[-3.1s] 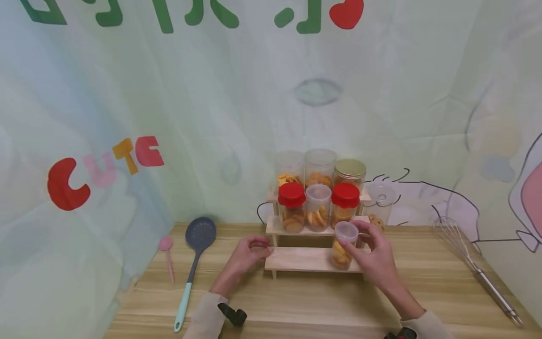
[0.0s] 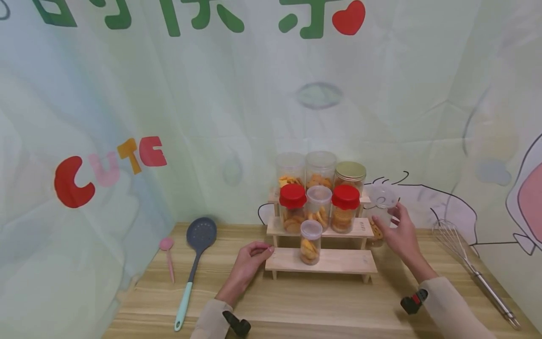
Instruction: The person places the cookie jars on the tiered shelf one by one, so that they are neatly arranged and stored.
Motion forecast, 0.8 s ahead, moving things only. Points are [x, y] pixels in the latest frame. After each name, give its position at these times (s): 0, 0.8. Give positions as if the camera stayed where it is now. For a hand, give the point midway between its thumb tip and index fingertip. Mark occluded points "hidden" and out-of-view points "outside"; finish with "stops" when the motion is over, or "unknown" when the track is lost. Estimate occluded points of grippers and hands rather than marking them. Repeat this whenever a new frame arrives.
large clear jar of chocolate chip cookies: [381, 216] [392, 229]
right hand: [370, 207] [384, 217]

